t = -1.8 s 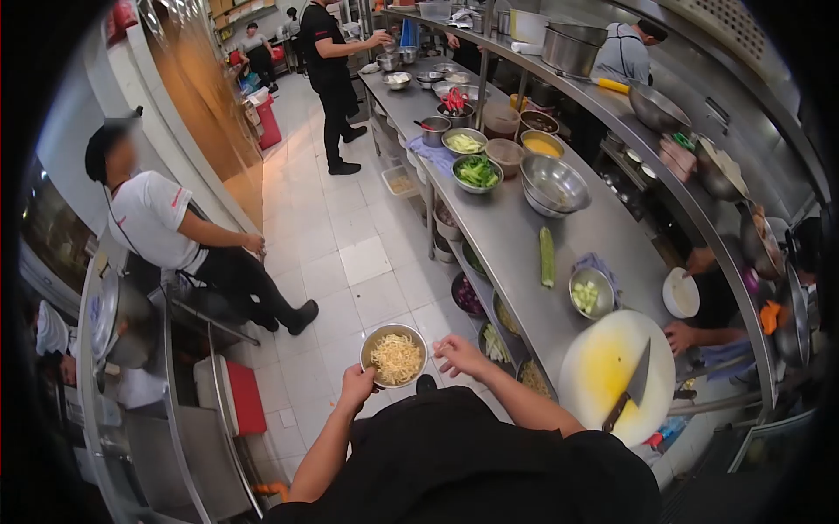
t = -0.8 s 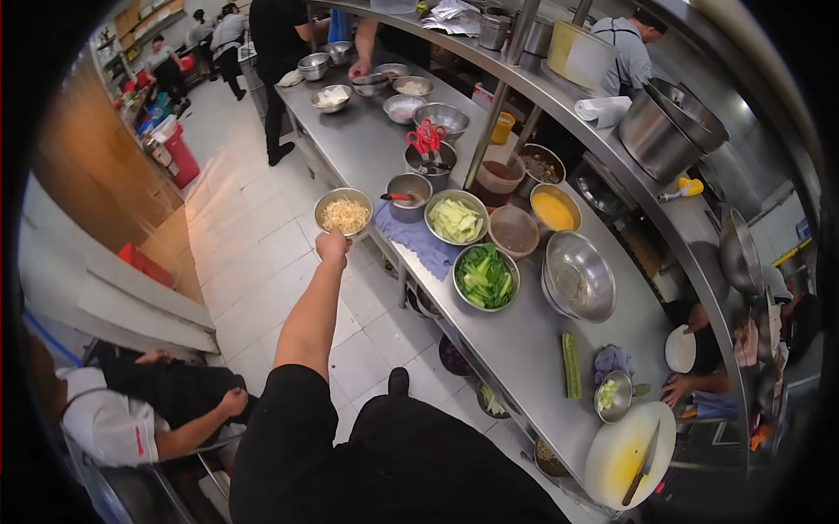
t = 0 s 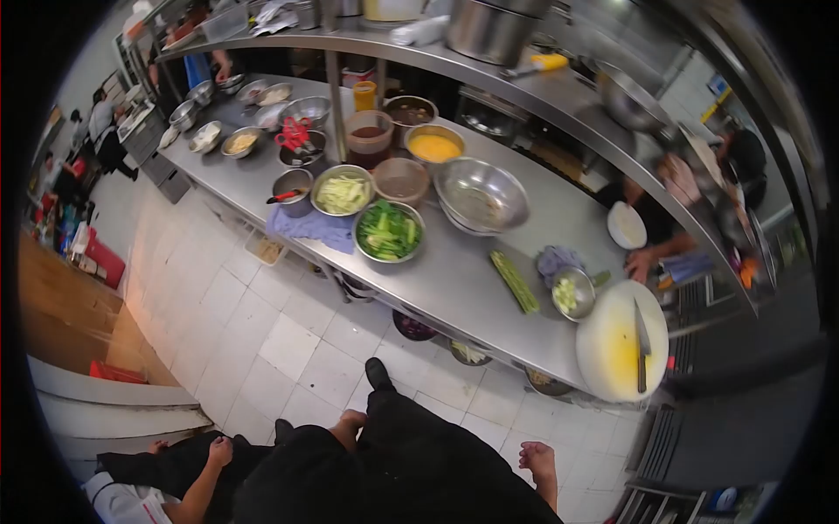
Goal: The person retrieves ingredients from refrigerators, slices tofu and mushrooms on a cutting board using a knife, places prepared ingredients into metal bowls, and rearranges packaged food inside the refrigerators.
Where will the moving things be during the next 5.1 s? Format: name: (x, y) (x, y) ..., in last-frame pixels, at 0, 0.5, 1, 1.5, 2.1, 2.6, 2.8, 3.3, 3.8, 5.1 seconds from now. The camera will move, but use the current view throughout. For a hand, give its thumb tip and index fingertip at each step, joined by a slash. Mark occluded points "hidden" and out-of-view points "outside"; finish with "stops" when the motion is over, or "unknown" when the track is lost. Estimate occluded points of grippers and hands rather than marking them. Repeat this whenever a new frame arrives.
grey steel freezer door: hidden (747, 357) (747, 357) (747, 357) (747, 357) (782, 328) (781, 325) (763, 282) (745, 254) (737, 259)
left hand: (367, 413)/(359, 416) (447, 411)/(439, 405) (553, 442)/(548, 436) (653, 444)/(649, 439) (689, 413)/(684, 409) (686, 350)/(684, 351) (700, 326)/(698, 327) (749, 326)/(749, 310) (743, 280)/(740, 273) (732, 269)/(726, 264)
right hand: (529, 448)/(523, 449) (688, 522)/(687, 519) (671, 454)/(682, 451) outside (713, 435)/(712, 435) (774, 348)/(776, 354) (774, 347)/(774, 355) (716, 383)/(714, 386) (706, 366)/(703, 369) (724, 324)/(726, 324)

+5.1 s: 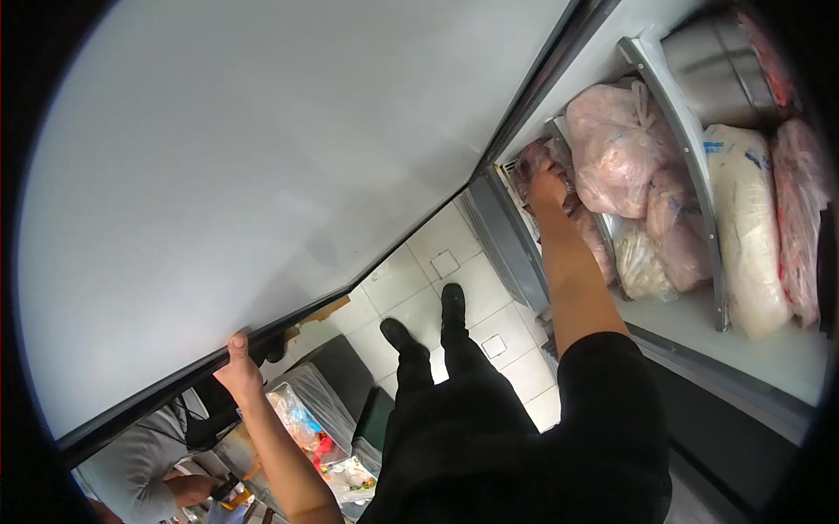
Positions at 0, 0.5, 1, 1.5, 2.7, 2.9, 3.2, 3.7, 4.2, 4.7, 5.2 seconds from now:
grey steel freezer door: (249, 164) (258, 191) (298, 167) (319, 152) (225, 195) (180, 184) (728, 170) (786, 168) stops
clear plastic bag for red meat: (545, 211) (545, 211) (556, 208) (549, 220) (500, 202) (503, 242) (509, 385) (484, 395) (221, 121) (285, 71) (355, 72)
left hand: (235, 331)/(225, 321) (230, 336)/(213, 321) (219, 350)/(209, 333) (221, 355)/(213, 341) (263, 348)/(248, 341) (306, 381)/(272, 363) (411, 500)/(386, 479) (402, 375)/(400, 341) (193, 128)/(253, 93) (263, 73)/(298, 66) (343, 54)/(379, 65)
right hand: (541, 172)/(549, 166) (547, 167)/(559, 159) (522, 194)/(532, 187) (532, 191)/(538, 188) (522, 202)/(524, 196) (520, 260)/(526, 254) (514, 383)/(528, 373) (493, 401)/(501, 394) outside unknown

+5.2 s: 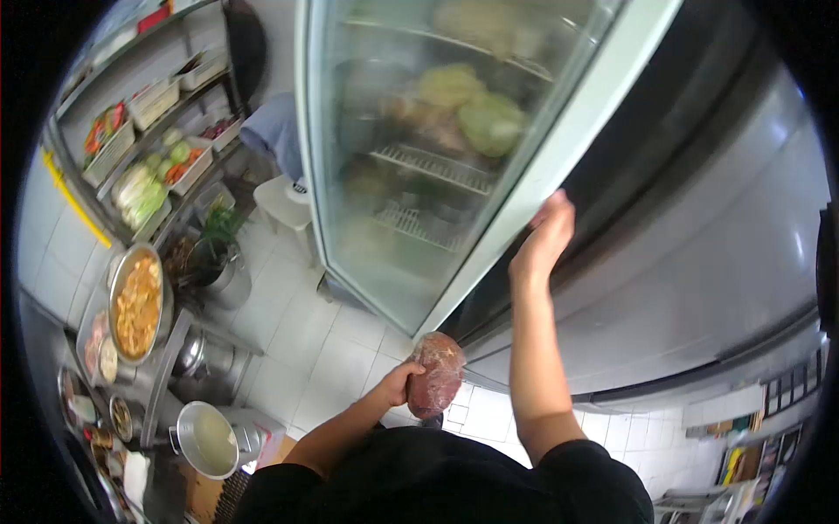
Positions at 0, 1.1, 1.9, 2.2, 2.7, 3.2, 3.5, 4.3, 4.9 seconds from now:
clear plastic bag for red meat: (434, 375) (382, 226) (390, 209) (395, 205) (392, 210) (437, 203) (445, 200) hidden hidden
glass refrigerator door: (446, 144) (188, 171) stops
left hand: (422, 369)/(437, 359) (382, 217)/(368, 216) (386, 215)/(391, 203) (389, 206)/(391, 199) (377, 216)/(381, 209) (417, 180)/(426, 179) (429, 181)/(436, 178) (451, 188)/(447, 182) (448, 189)/(444, 186)
right hand: (555, 196)/(540, 202) (376, 210)/(383, 209) (382, 204)/(397, 180) (395, 197)/(406, 175) (418, 191)/(422, 192) (456, 196)/(448, 191) (470, 200)/(465, 192) (454, 189)/(459, 183) (454, 184)/(462, 179)

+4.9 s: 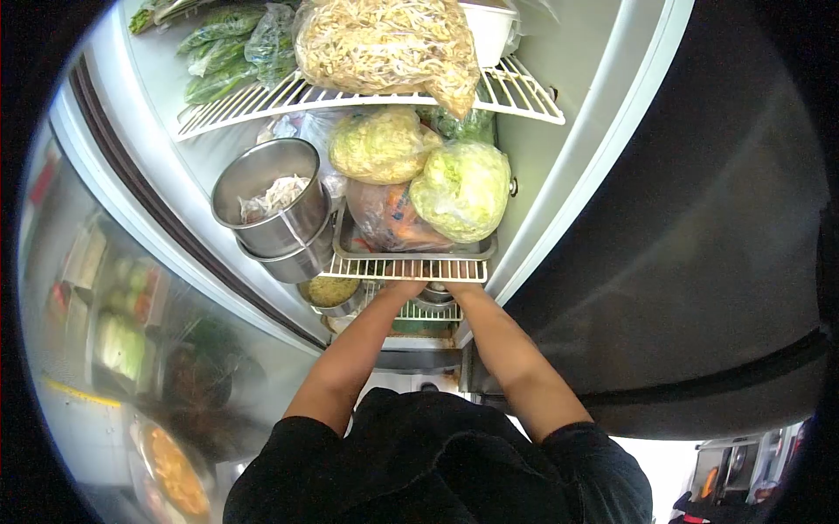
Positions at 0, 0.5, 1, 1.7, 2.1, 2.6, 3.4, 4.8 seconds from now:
clear plastic bag for red meat: hidden hidden hidden hidden hidden hidden (450, 302) (428, 300)
left hand: (429, 266)/(423, 258) (430, 263)/(425, 257) (423, 261)/(422, 261) (427, 264)/(421, 260) (426, 261)/(421, 253) (430, 269)/(424, 261) (433, 296)/(433, 287) (400, 338)/(401, 327)
right hand: (434, 255)/(441, 241) (450, 243)/(446, 236) (452, 248)/(449, 244) (453, 248)/(450, 242) (465, 238)/(453, 234) (474, 246)/(458, 238) (462, 304)/(455, 302) (447, 271)/(448, 267)

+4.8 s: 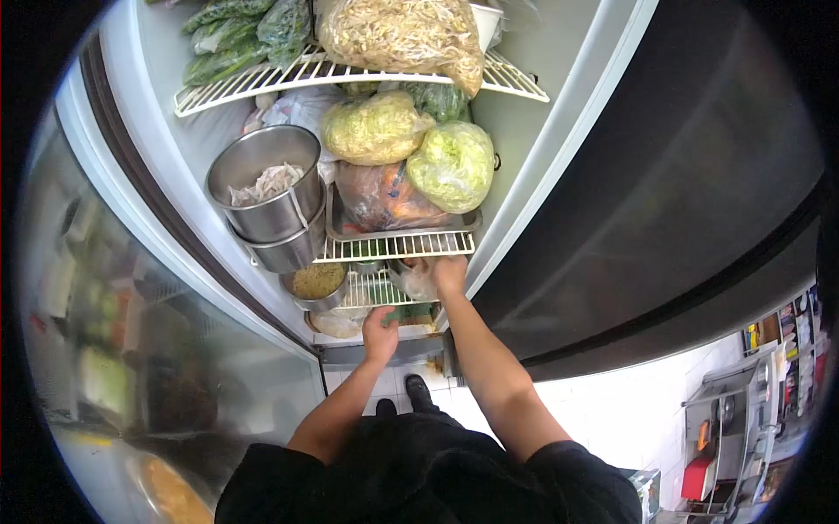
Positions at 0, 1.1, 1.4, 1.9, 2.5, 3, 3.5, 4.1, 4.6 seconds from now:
clear plastic bag for red meat: (417, 279) (504, 426) (616, 445) outside outside outside outside hidden hidden
crumpled clear plastic bag: hidden hidden (639, 508) (639, 508) (639, 508) (641, 511) outside stops
left hand: (394, 320)/(393, 309) (506, 408)/(514, 396) (635, 448)/(643, 428) (588, 407)/(586, 410) (666, 391)/(664, 390) (671, 393)/(667, 391) (692, 429)/(689, 429) (697, 484)/(694, 485) (705, 450)/(703, 447)
right hand: (433, 250)/(432, 246) (528, 415)/(510, 410) (638, 447)/(632, 438) outside (643, 494)/(637, 500) (636, 519)/(632, 521) (639, 518)/(632, 518) (662, 485)/(659, 482) (670, 499)/(664, 499)

